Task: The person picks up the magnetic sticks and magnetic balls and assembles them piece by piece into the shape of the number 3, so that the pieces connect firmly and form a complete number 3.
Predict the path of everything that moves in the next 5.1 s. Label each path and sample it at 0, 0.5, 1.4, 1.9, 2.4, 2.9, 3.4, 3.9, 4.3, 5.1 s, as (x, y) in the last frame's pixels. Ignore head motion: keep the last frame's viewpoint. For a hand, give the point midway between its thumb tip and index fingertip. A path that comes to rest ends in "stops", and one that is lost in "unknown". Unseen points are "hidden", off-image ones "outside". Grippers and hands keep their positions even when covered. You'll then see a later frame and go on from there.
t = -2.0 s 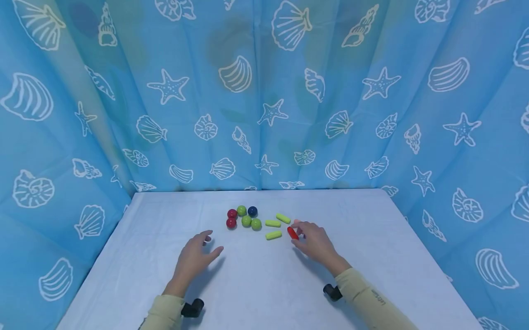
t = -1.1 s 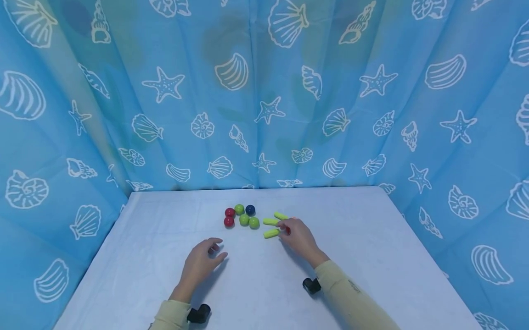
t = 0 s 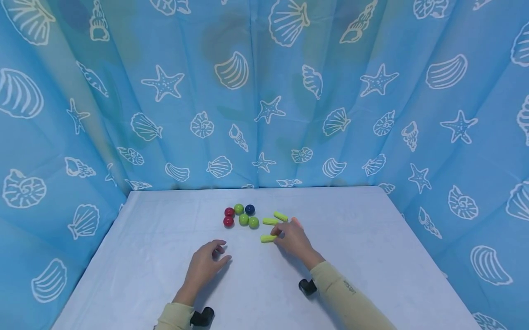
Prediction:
yellow-green magnetic stick: (269, 238) (265, 244) (253, 255) (250, 258) stops
left hand: (234, 247) (237, 250) (245, 253) stops
right hand: (277, 236) (273, 241) (263, 251) (259, 254) (257, 255) (258, 249) (262, 227) (259, 219) (257, 220) (258, 226)

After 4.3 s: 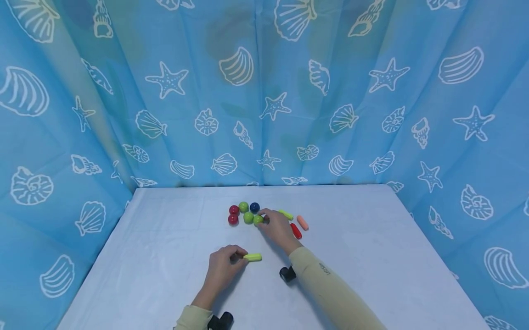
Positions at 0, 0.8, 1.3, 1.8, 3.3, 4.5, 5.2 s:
green magnetic ball: (258, 220) (259, 227) (263, 238) (266, 246) (265, 253) stops
left hand: (253, 253) (253, 253) (252, 253) (252, 253) (250, 251) (232, 223) (238, 215)
right hand: (262, 218) (263, 225) (266, 235) (270, 243) (267, 249) stops

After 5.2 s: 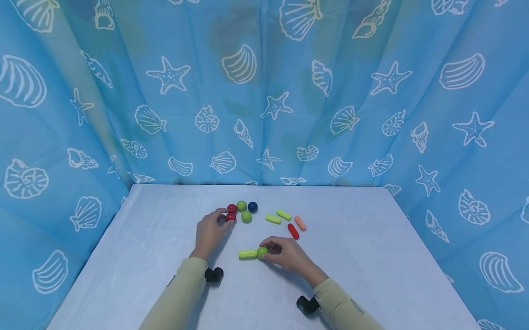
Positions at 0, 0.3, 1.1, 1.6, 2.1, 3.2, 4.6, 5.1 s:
red magnetic ball: (231, 217) (231, 217) (231, 225) (231, 230) (229, 238) (231, 252) (233, 253) hidden
left hand: (237, 215) (238, 215) (238, 222) (238, 227) (236, 234) (238, 248) (241, 245) (261, 244)

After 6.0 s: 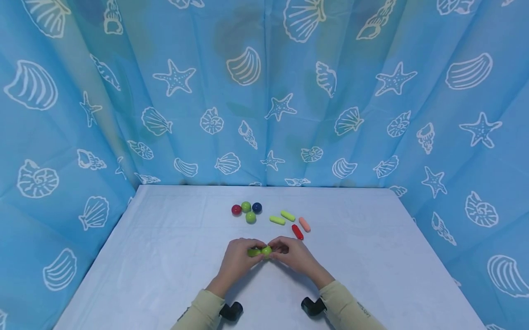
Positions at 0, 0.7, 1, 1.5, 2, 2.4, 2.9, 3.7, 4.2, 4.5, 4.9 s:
yellow-green magnetic stick: (278, 220) (278, 220) (278, 220) (277, 220) (274, 226) (273, 236) (273, 239) (269, 231) (266, 236) stops
right hand: (273, 247) (280, 222) (281, 216) (279, 217) (275, 224) (275, 234) (275, 237) (272, 228) (269, 232) stops

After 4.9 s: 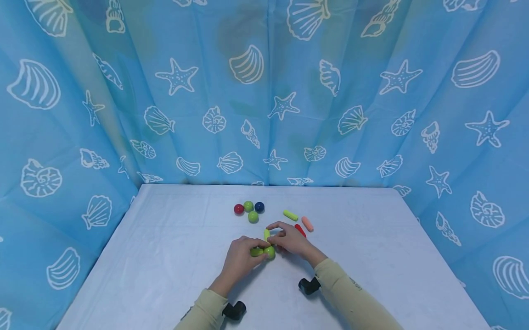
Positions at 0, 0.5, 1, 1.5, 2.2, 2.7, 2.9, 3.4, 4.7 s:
green magnetic ball: (253, 216) (253, 216) (253, 216) (253, 216) (253, 216) (253, 216) (253, 216) (253, 217) (269, 223)
right hand: (271, 231) (271, 231) (274, 231) (275, 227) (269, 218) (262, 213) (260, 212) (258, 214) (272, 219)

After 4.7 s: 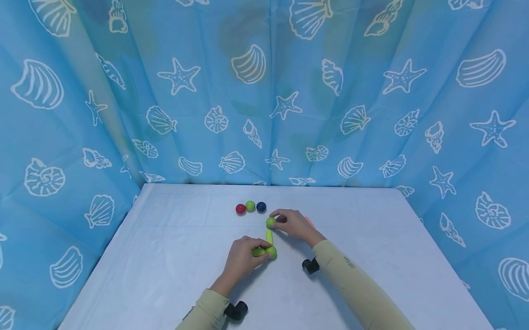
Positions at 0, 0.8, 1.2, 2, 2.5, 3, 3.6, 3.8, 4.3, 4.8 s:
right hand: (274, 219) (272, 221) (272, 222) (273, 222) (275, 223) (275, 223) (289, 221) (296, 221) (303, 225) (302, 227)

